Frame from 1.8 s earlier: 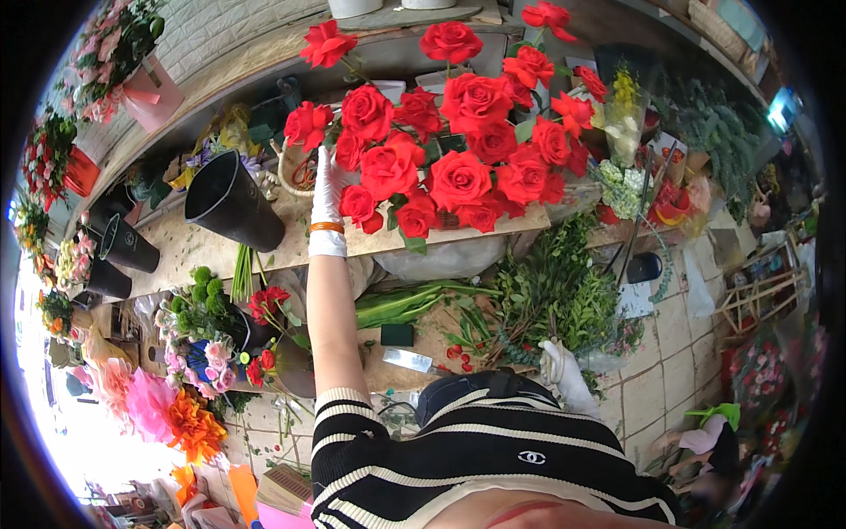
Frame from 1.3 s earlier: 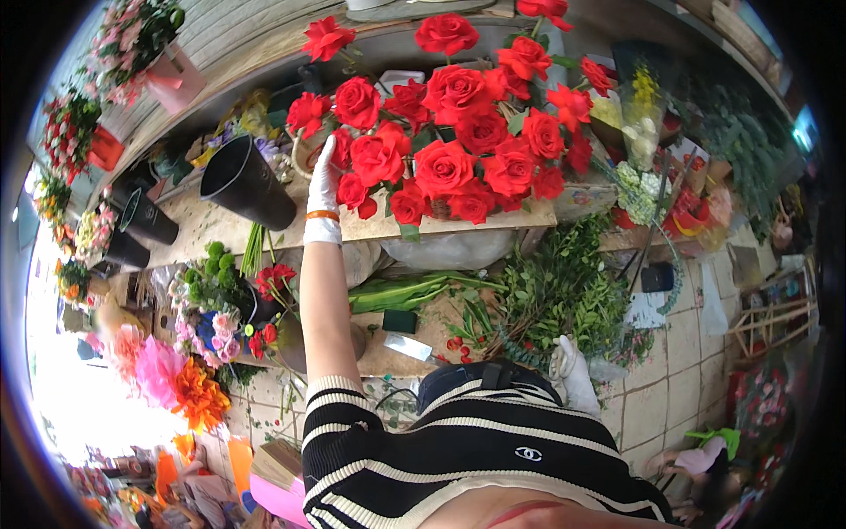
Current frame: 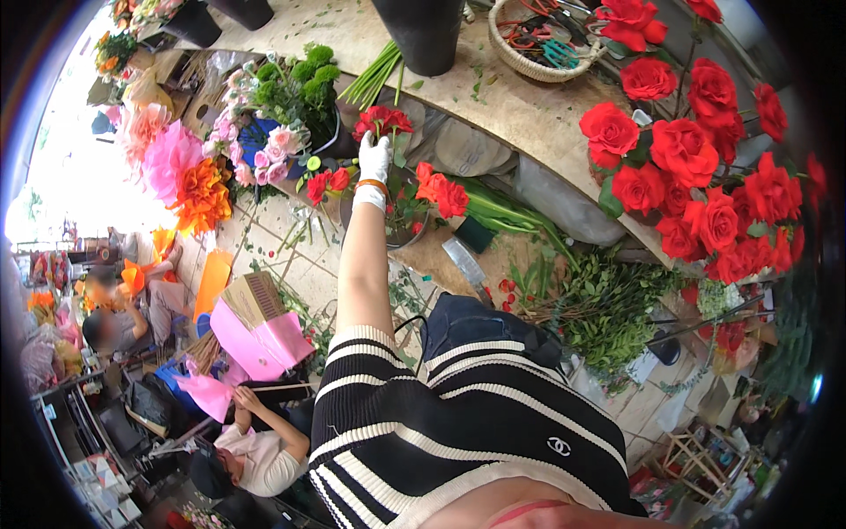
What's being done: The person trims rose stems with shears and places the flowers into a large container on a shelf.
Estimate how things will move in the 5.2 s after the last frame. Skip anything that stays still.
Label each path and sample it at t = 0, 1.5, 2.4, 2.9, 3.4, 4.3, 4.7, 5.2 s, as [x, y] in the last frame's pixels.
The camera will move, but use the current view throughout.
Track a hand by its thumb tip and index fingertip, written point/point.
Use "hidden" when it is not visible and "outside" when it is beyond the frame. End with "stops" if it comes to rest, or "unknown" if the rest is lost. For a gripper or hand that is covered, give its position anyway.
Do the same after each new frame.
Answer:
red rose stem: hidden [684, 354] [690, 399] [687, 382] [699, 402] [690, 382] [691, 375] [694, 387]
pruning shears: hidden [724, 416] [711, 432] [715, 440] [698, 439] [710, 434] [708, 436] [692, 422]
left hand: [381, 138]/[367, 131] [687, 369]/[683, 359] [678, 403]/[680, 384] [682, 400]/[687, 379] [686, 413]/[695, 377] [681, 386]/[691, 376] [679, 381]/[685, 373] [675, 388]/[679, 381]
right hand: [575, 352]/[569, 360] [696, 411]/[729, 397] [699, 421]/[722, 418] [695, 433]/[723, 421] [689, 422]/[711, 429] [693, 424]/[719, 421] [691, 423]/[717, 422] [683, 409]/[705, 409]

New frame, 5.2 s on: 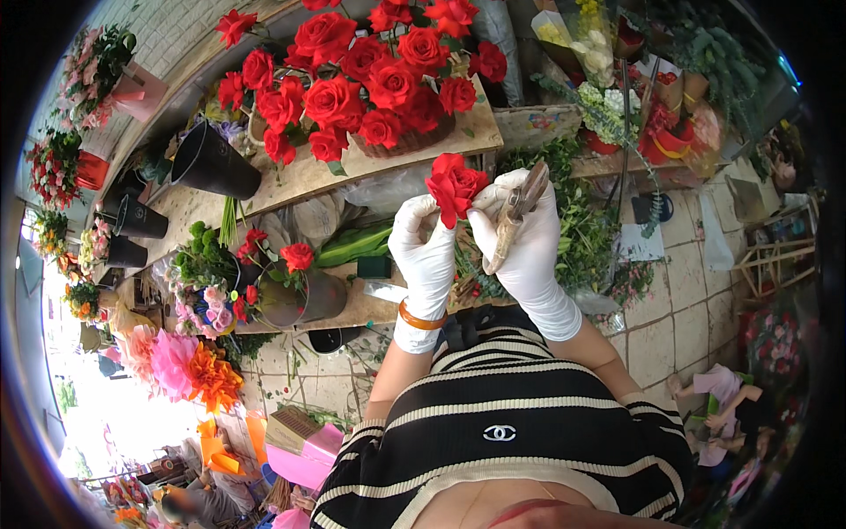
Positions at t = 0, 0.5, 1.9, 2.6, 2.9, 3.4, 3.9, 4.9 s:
pruning shears: [516, 212] [528, 203] [481, 212] [501, 226] [555, 216] [537, 211] [517, 219] [536, 239]
left hand: [455, 210]/[441, 202] [467, 216]/[460, 197] [458, 208]/[448, 176] [445, 209]/[453, 197] [472, 199]/[464, 179] [483, 203]/[472, 178] [483, 205]/[471, 180] [474, 220]/[475, 206]
right hand: [471, 214]/[499, 183] [482, 206]/[506, 176] [462, 226]/[484, 191] [473, 248]/[482, 204] [511, 236]/[526, 192] [500, 210]/[526, 181] [489, 213]/[511, 188] [486, 221]/[524, 200]

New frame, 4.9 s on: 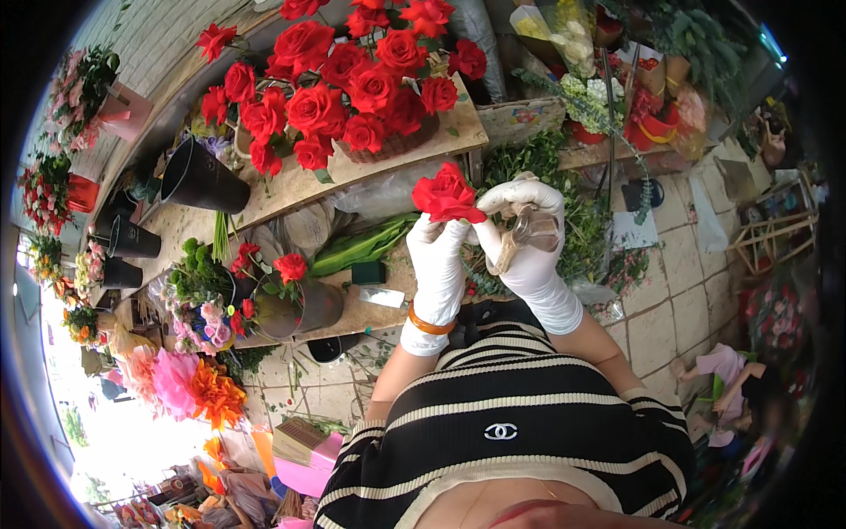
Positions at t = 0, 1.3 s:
red rose stem: [448, 196] [369, 223]
pruning shears: [525, 230] [433, 196]
left hand: [462, 216]/[462, 203] [385, 239]/[391, 230]
right hand: [473, 217]/[509, 193] [401, 206]/[404, 177]

